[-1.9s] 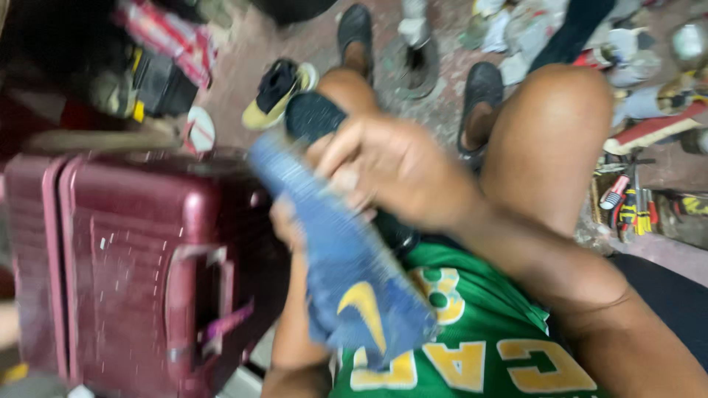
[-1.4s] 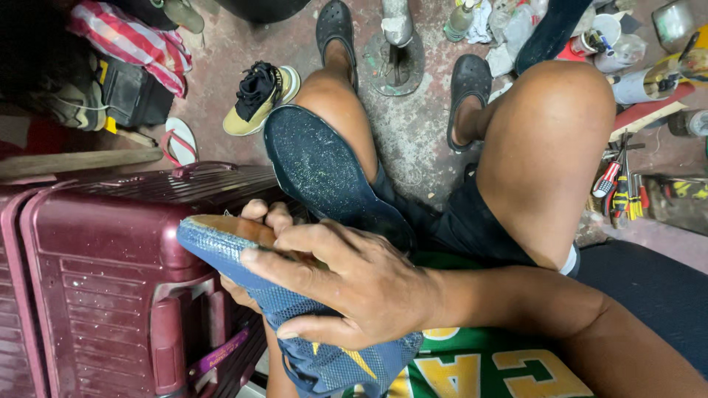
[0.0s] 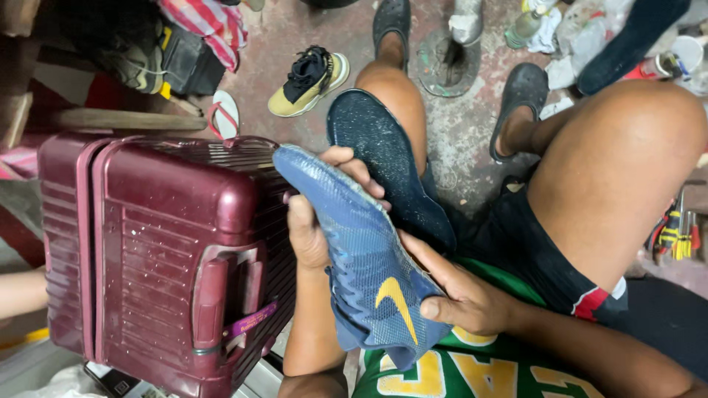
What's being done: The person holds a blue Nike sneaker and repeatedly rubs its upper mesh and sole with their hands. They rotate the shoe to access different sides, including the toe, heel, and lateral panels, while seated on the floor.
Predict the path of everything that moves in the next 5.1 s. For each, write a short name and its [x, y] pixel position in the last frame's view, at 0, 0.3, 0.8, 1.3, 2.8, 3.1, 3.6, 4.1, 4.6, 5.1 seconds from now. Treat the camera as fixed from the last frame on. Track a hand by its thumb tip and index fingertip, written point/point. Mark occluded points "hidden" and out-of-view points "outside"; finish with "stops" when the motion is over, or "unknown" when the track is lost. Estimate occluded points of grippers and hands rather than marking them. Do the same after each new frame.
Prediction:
blue Nike sneaker: [365, 263] [387, 255] [400, 234] [428, 236] [397, 234] [387, 243] [441, 250] [477, 245] [455, 241] [450, 236]
black rubber shoe sole: [389, 171] [389, 171] [348, 124] [311, 150] [321, 141] [347, 146] [336, 142] [348, 150] [347, 129] [356, 121]
left hand: [294, 209]/[343, 160] [306, 122]/[297, 101] [311, 128]/[333, 94] [282, 137]/[323, 101] [284, 164]/[333, 119] [285, 176]/[333, 130] [303, 133]/[347, 103] [329, 150]/[302, 111] [333, 175]/[320, 130] [338, 177]/[327, 132]
right hand: [423, 305]/[396, 231] [442, 296]/[400, 244] [472, 259]/[444, 266] [537, 313]/[527, 341] [474, 250]/[435, 252] [471, 259]/[423, 260] [472, 247]/[429, 252] [496, 254]/[460, 259] [495, 261]/[463, 267] [491, 256]/[462, 261]

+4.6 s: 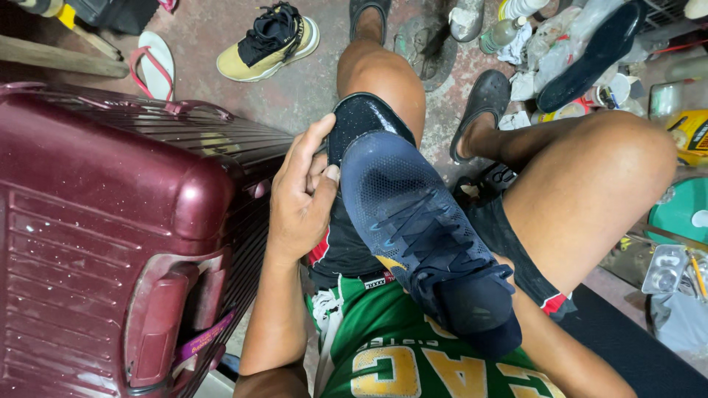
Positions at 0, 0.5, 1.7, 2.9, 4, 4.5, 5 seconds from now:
blue Nike sneaker: [426, 241] [419, 235] [397, 238] [395, 236] [431, 256] [440, 250] [469, 271]
black rubber shoe sole: [360, 124] [369, 115] [379, 113] [378, 111] [358, 138] [358, 137] [365, 172]
left hand: [332, 173]/[325, 118] [337, 176]/[332, 122] [334, 173]/[322, 116] [335, 164]/[323, 115] [321, 161]/[311, 108] [320, 152]/[322, 85] [328, 172]/[342, 99]
right hand: [464, 265]/[429, 266] [458, 258]/[427, 260] [457, 253]/[431, 256] [454, 252]/[429, 252] [471, 252]/[441, 252] [461, 253]/[429, 250] [460, 244]/[425, 239]

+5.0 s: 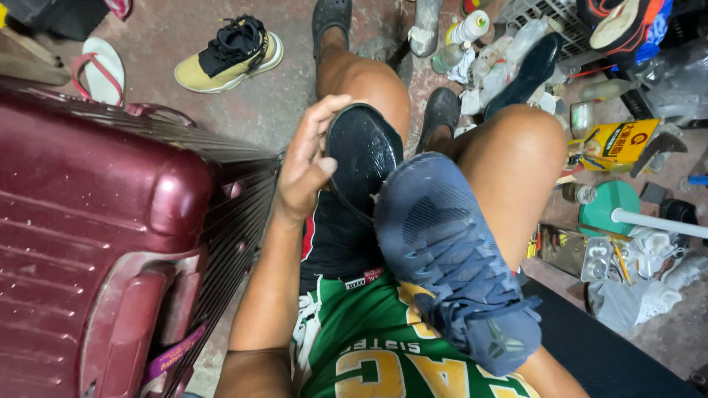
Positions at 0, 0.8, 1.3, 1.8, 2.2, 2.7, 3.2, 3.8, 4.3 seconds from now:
blue Nike sneaker: [454, 263] [458, 271] [458, 263] [463, 267] [458, 263] [457, 259] [458, 252] [456, 247] [460, 245]
black rubber shoe sole: [365, 164] [406, 168] [439, 203] [432, 204] [437, 203] [438, 204] [452, 194] [446, 185] [454, 168]
left hand: [332, 163]/[342, 95] [376, 173]/[409, 92] [420, 329]/[500, 160] [434, 320]/[491, 164] [461, 302]/[492, 157] [464, 289]/[488, 162] [480, 283]/[495, 152] [477, 257]/[485, 145] [476, 242]/[485, 130]
right hand: [444, 238]/[410, 236] [452, 223]/[411, 223] [452, 220]/[409, 219] [444, 223]/[400, 226] [439, 225]/[395, 232] [437, 226]/[392, 235] [435, 225]/[389, 236] [451, 225]/[403, 235] [446, 223]/[398, 233]

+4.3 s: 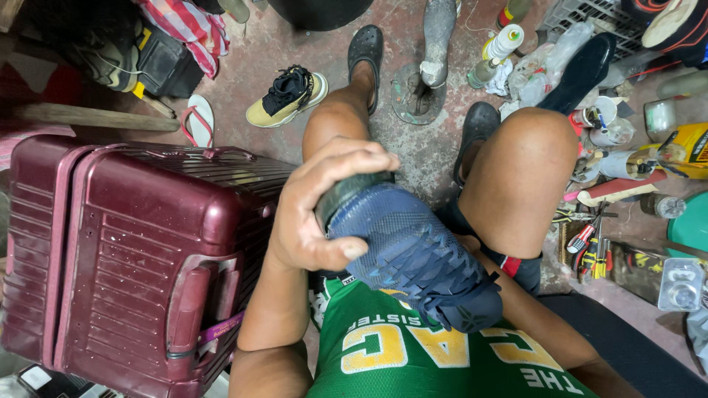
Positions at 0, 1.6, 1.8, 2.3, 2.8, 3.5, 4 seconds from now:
blue Nike sneaker: [416, 256] [334, 155] [335, 154] [331, 168] [337, 159] [372, 203] [377, 230]
black rubber shoe sole: [345, 195] hidden hidden hidden hidden [293, 111] [300, 131]
left hand: [361, 249]/[377, 163] [296, 89]/[305, 87] [296, 90]/[305, 87] unknown
right hand: [431, 238]/[392, 249] [383, 174]/[340, 182] [384, 176]/[343, 186] [386, 183]/[352, 185] [401, 178]/[352, 186] [447, 253]/[395, 223] [438, 274]/[390, 230]

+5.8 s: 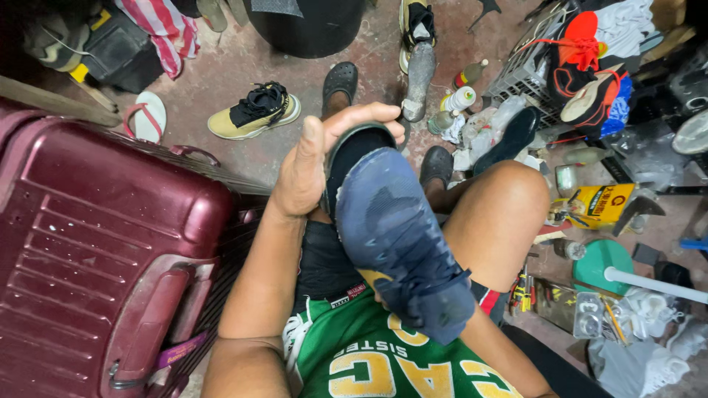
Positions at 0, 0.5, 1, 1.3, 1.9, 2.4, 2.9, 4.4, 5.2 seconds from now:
blue Nike sneaker: [400, 243] [381, 248] [367, 248] [375, 261] [375, 266] [427, 263] [421, 263] [424, 262] [430, 251]
black rubber shoe sole: [352, 155] [365, 147] [378, 145] [385, 162] [399, 185] [387, 163] [368, 160] [364, 173] [369, 175]
left hand: [301, 116]/[392, 112] [296, 127]/[395, 122] [298, 153]/[396, 134] [287, 201]/[398, 140] [281, 221]/[389, 145] [370, 135]/[399, 118] [352, 137]/[392, 119] [348, 187]/[387, 160] [357, 189]/[398, 173]
right hand: [451, 299]/[402, 244] [447, 304]/[396, 250] [438, 309]/[391, 251] [439, 314]/[387, 250] [444, 316]/[387, 252] [476, 299]/[411, 241] [531, 329]/[459, 257] [526, 312]/[459, 246] [516, 307]/[450, 243]

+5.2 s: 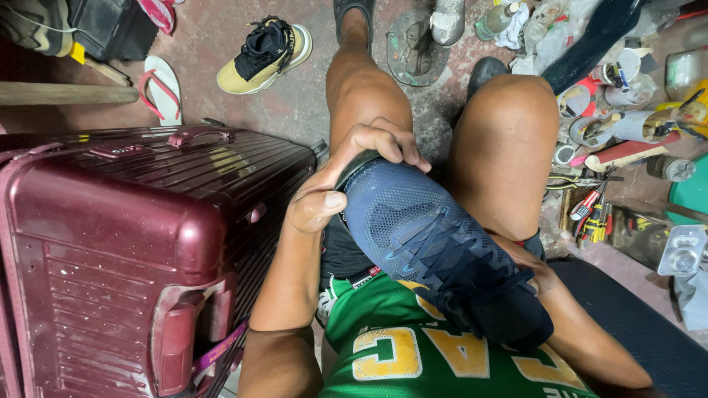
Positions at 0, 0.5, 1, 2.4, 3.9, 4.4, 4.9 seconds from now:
blue Nike sneaker: [442, 252] [447, 263] [488, 284] [541, 300] [521, 303] [515, 282] [518, 266]
black rubber shoe sole: [354, 171] [370, 190] [422, 220] [509, 242] [483, 219] [443, 235] [435, 230]
left hand: [337, 198]/[396, 159] [352, 226]/[409, 178] [408, 271]/[466, 204] [492, 279]/[571, 232] [487, 266]/[535, 199] [481, 221]/[525, 169] [492, 174]/[531, 135]
right hand: [555, 313]/[476, 222] [554, 314]/[466, 224] [523, 298]/[442, 212] [559, 306]/[482, 207] unknown

